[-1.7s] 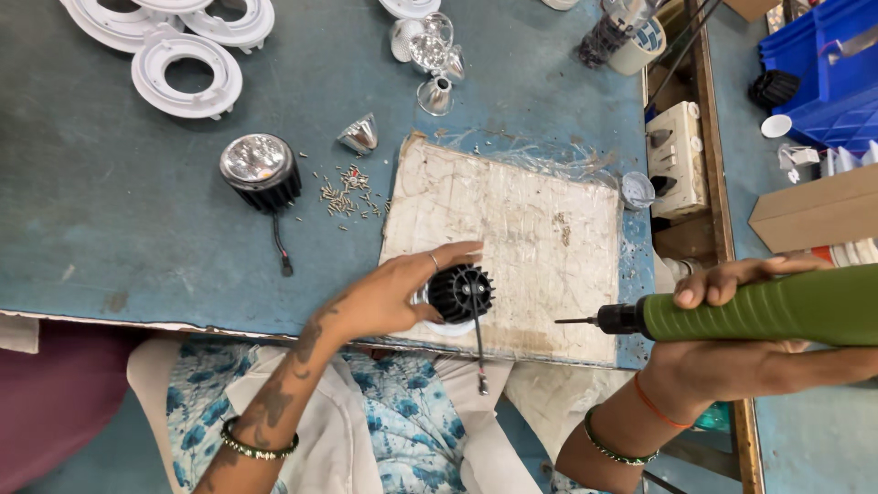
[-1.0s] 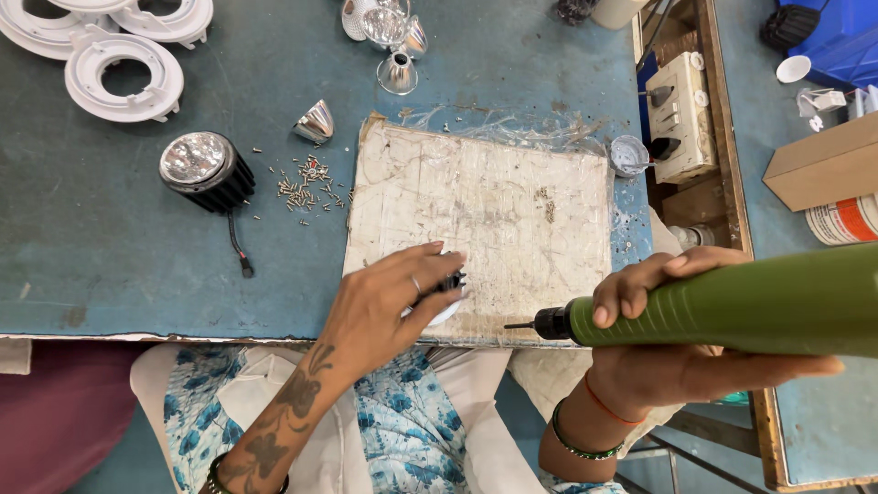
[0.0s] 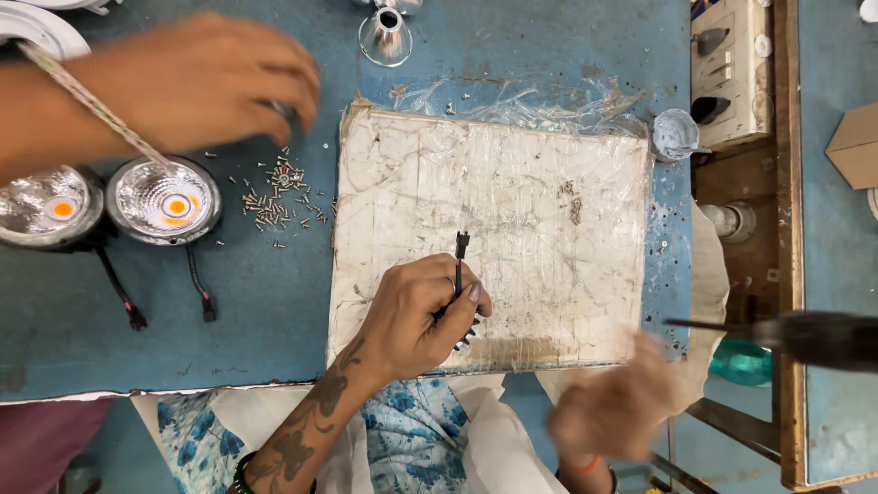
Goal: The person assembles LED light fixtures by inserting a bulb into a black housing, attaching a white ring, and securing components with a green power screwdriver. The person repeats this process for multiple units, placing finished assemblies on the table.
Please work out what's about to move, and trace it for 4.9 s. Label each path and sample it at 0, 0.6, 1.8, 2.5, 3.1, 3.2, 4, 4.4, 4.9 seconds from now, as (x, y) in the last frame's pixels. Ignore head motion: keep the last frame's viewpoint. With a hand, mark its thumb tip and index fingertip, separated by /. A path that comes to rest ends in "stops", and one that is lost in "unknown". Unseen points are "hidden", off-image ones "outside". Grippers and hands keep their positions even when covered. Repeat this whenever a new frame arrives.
green power screwdriver: (830, 340) (830, 340) (830, 340) (830, 340) (830, 340) (830, 340) (830, 340) outside outside
white plastic ring: hidden hidden (450, 338) hidden hidden hidden (434, 311) stops
left hand: (473, 291)/(473, 313) (470, 292)/(466, 300) (472, 299)/(465, 309) (481, 300)/(468, 307) (481, 306)/(465, 310) (479, 305)/(465, 309) (337, 274)/(339, 257) (285, 262)/(284, 243) (291, 242)/(306, 216)
right hand: (563, 357)/(637, 332) (426, 343)/(474, 287) (420, 347)/(473, 290) (431, 335)/(473, 291) (435, 332)/(467, 294) (435, 330)/(467, 296) outside outside outside

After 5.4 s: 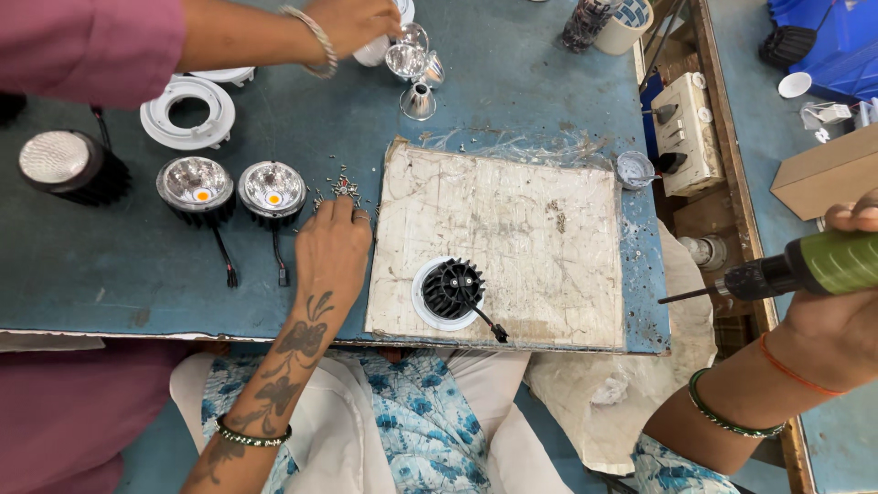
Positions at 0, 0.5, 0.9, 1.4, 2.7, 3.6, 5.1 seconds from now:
green power screwdriver: (826, 263) (844, 282) (829, 298) (764, 303) (685, 322) (696, 312) (706, 324)
left hand: (352, 237)/(357, 223) (361, 224)/(360, 214) (371, 252)/(375, 235) (421, 327)/(423, 315) (361, 264)/(359, 251) (326, 238)/(327, 232) (447, 344)/(429, 319)
right hand: outside/(860, 231) outside/(877, 257) outside/(855, 263) outside/(831, 279) (813, 382)/(625, 317) (793, 372)/(627, 308) (789, 396)/(609, 310)

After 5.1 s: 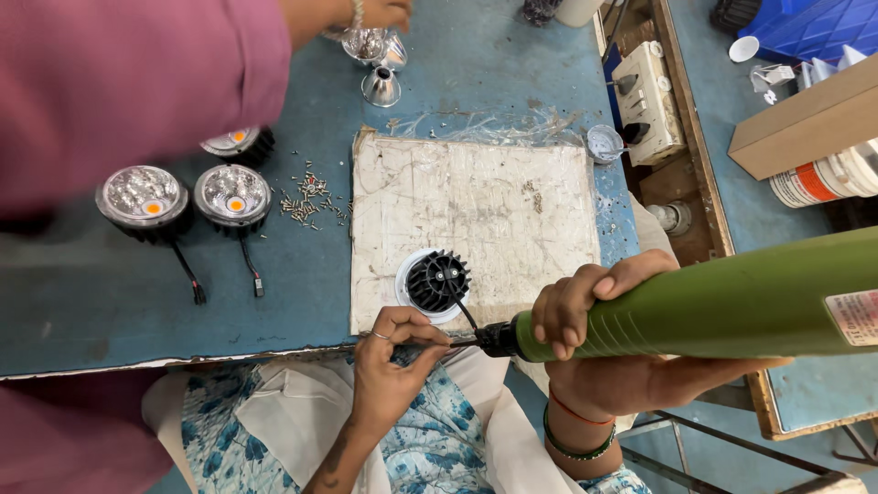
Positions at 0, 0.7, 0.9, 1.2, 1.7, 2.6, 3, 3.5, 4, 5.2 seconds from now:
green power screwdriver: (707, 307) (695, 306) (693, 307) (692, 308) (687, 317) (653, 332) (636, 323) (639, 337) (670, 327) (649, 338)
left hand: (443, 345)/(422, 321) (441, 343)/(421, 320) (444, 341)/(429, 318) (445, 335)/(433, 309) (445, 312)/(424, 284) (450, 311)/(425, 269) (453, 311)/(424, 275) (452, 312)/(426, 278) (446, 316)/(436, 308) (438, 305)/(429, 295)
right hand: (788, 369)/(611, 301) (789, 375)/(610, 302) (786, 376)/(608, 306) (774, 381)/(597, 298) (726, 391)/(589, 299) (691, 407)/(569, 300) (636, 379)/(573, 281) (663, 407)/(588, 295) (726, 403)/(617, 304) (711, 400)/(578, 307)

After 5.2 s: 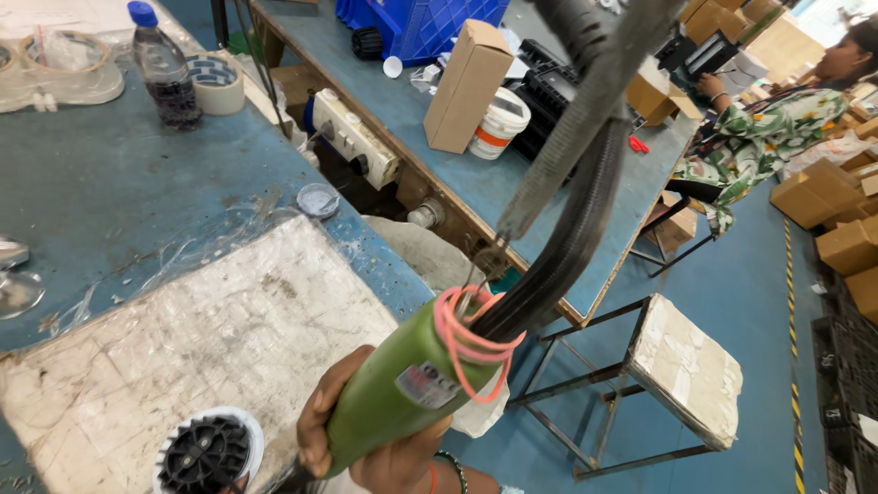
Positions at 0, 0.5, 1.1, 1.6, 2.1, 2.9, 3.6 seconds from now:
black finned LED housing with wire: (206, 456) (206, 456) (206, 456) (206, 456) (206, 456) (206, 456) (192, 439)
green power screwdriver: (398, 387) (455, 333) (417, 363) (433, 354) (440, 356) (446, 350) (427, 344)
left hand: (253, 442)/(233, 444) (241, 472)/(190, 473) (243, 471)/(202, 467) (247, 474)/(208, 472) (253, 471)/(238, 465) (261, 459)/(229, 461) (264, 434)/(188, 447)
right hand: (462, 414)/(330, 396) (509, 375)/(372, 371) (463, 410)/(334, 380) (485, 405)/(352, 381) (502, 400)/(360, 380) (506, 396)/(366, 371) (480, 397)/(351, 363)

